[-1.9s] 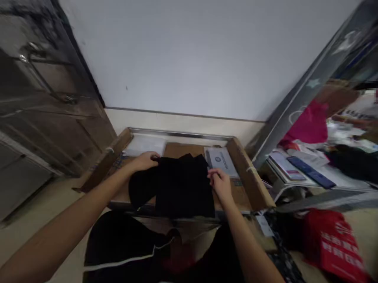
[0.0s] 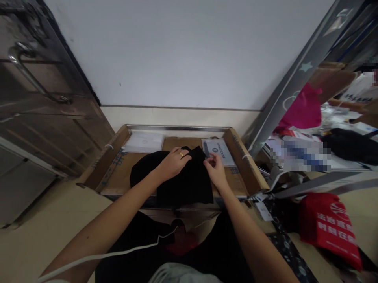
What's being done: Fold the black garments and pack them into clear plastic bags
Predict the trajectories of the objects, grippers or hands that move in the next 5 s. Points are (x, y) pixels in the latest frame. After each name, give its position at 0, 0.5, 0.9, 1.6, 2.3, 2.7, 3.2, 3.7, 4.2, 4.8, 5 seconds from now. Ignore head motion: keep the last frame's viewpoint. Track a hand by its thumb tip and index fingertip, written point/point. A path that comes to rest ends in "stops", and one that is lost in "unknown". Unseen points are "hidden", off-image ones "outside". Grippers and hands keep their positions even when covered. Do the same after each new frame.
black garment: (177, 179) (179, 170) (177, 175) stops
left hand: (185, 161)/(191, 161) (170, 133)/(171, 130) (167, 148)/(169, 146) (161, 177)/(164, 174) (159, 191)/(158, 176) (153, 175)/(156, 167) (161, 154)/(163, 153) (182, 175)/(184, 165) (132, 171)/(128, 168) (137, 163)/(136, 156) (134, 164)/(141, 163)
right hand: (205, 161)/(209, 154) (200, 165)/(200, 151) (205, 162)/(207, 159) (208, 171)/(205, 165) (209, 204)/(205, 193) (213, 173)/(209, 172) (201, 145)/(198, 144) (191, 155)/(187, 154) (195, 160)/(191, 157) stops

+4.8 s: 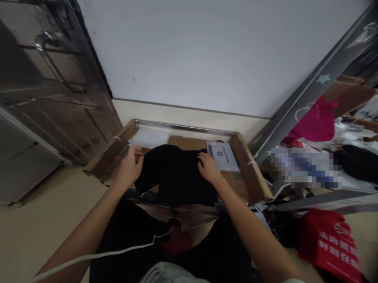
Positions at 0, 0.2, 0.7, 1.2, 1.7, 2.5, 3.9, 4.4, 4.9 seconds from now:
clear plastic bag with printed logo: (223, 156) (223, 156) (223, 156) (223, 156) (223, 156) (222, 155) (211, 142) (187, 158) (186, 154)
left hand: (143, 157)/(142, 150) (140, 158)/(147, 157) (153, 156)/(157, 153) (162, 152)/(164, 148) (162, 154)/(166, 148) (173, 163)/(176, 156) (172, 162)/(176, 156) (190, 179)/(182, 179) (194, 169)/(183, 169)
right hand: (201, 161)/(195, 158) (201, 162)/(196, 158) (201, 162)/(196, 158) (201, 162)/(196, 158) (207, 159)/(203, 157) (223, 167)/(231, 159) (223, 151)/(222, 149) (202, 165)/(202, 165) (196, 165)/(197, 162)

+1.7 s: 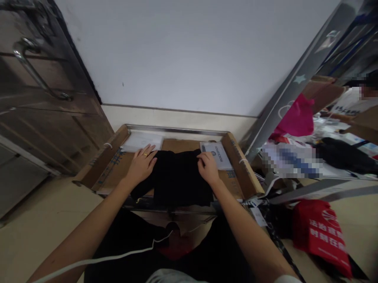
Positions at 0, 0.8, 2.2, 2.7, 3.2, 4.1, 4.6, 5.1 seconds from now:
clear plastic bag with printed logo: (217, 155) (214, 155) (202, 143) (180, 160) (178, 156) (181, 154) (182, 158) (185, 158)
left hand: (155, 158)/(159, 151) (167, 166)/(170, 159) (166, 166)/(169, 159) (184, 181)/(176, 181) (188, 171)/(177, 172) (162, 144)/(154, 145) (175, 158)/(170, 157) (178, 155)/(175, 158)
right hand: (201, 160)/(196, 158) (216, 166)/(224, 159) (214, 151)/(213, 149) (196, 166)/(195, 166) (189, 167)/(190, 163) (190, 170)/(194, 157) (190, 169)/(192, 160) (189, 172)/(190, 159)

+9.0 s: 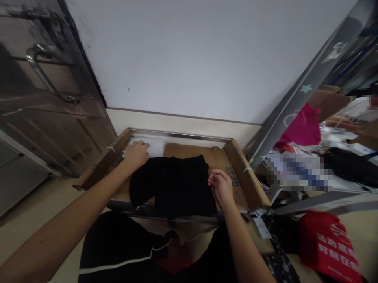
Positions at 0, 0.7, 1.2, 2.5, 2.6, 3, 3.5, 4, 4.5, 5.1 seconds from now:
black garment: (176, 186) (176, 186) (180, 186) (181, 191) (181, 193) (180, 194) (183, 189) (181, 194) (179, 191) (179, 191)
left hand: (143, 151)/(147, 146) (142, 154)/(141, 154) (157, 163)/(158, 158) (184, 178)/(192, 171) (181, 178)/(193, 174) (180, 174)/(184, 172) (173, 149)/(173, 143) (164, 185)/(164, 181) (162, 189)/(164, 185) (158, 186)/(160, 175)
right hand: (213, 174)/(213, 172) (213, 174)/(213, 172) (214, 174)/(213, 173) (214, 175)/(212, 173) (213, 175)/(212, 173) (210, 173)/(207, 171) (204, 169)/(204, 165) (207, 181)/(208, 182) (207, 187)/(206, 186) (216, 209)/(210, 193)

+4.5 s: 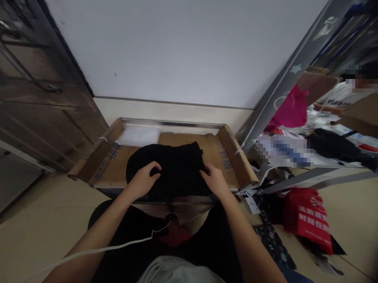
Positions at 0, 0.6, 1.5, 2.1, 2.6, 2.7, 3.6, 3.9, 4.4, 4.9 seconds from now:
left hand: (159, 174)/(160, 171) (155, 172)/(156, 162) unknown
right hand: (201, 170)/(200, 170) (210, 188)/(204, 174) (201, 144)/(202, 147) (198, 145)/(198, 139) (195, 151)/(189, 145) (194, 151)/(189, 145) (194, 150)/(190, 142) (194, 149)/(192, 143) (193, 148)/(195, 144) (203, 142)/(202, 145)

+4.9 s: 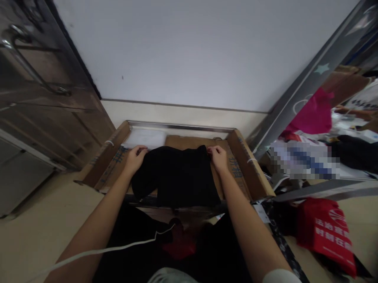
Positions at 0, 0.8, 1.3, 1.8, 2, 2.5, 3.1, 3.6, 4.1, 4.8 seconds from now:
left hand: (146, 150)/(148, 149) (147, 151)/(149, 152) (141, 162)/(139, 162) (151, 153)/(154, 148) (172, 155)/(174, 153) (167, 149)/(162, 145) (167, 138)/(168, 137) (158, 183)/(166, 178) (151, 184)/(159, 181) (168, 172)/(170, 167)
right hand: (211, 147)/(210, 150) (210, 148)/(208, 150) (205, 151)/(205, 145) (205, 151)/(204, 144) (206, 151)/(205, 145) (202, 152)/(202, 141) (209, 143)/(209, 140) (220, 179)/(220, 179) (224, 196)/(215, 193) (184, 185)/(179, 183)

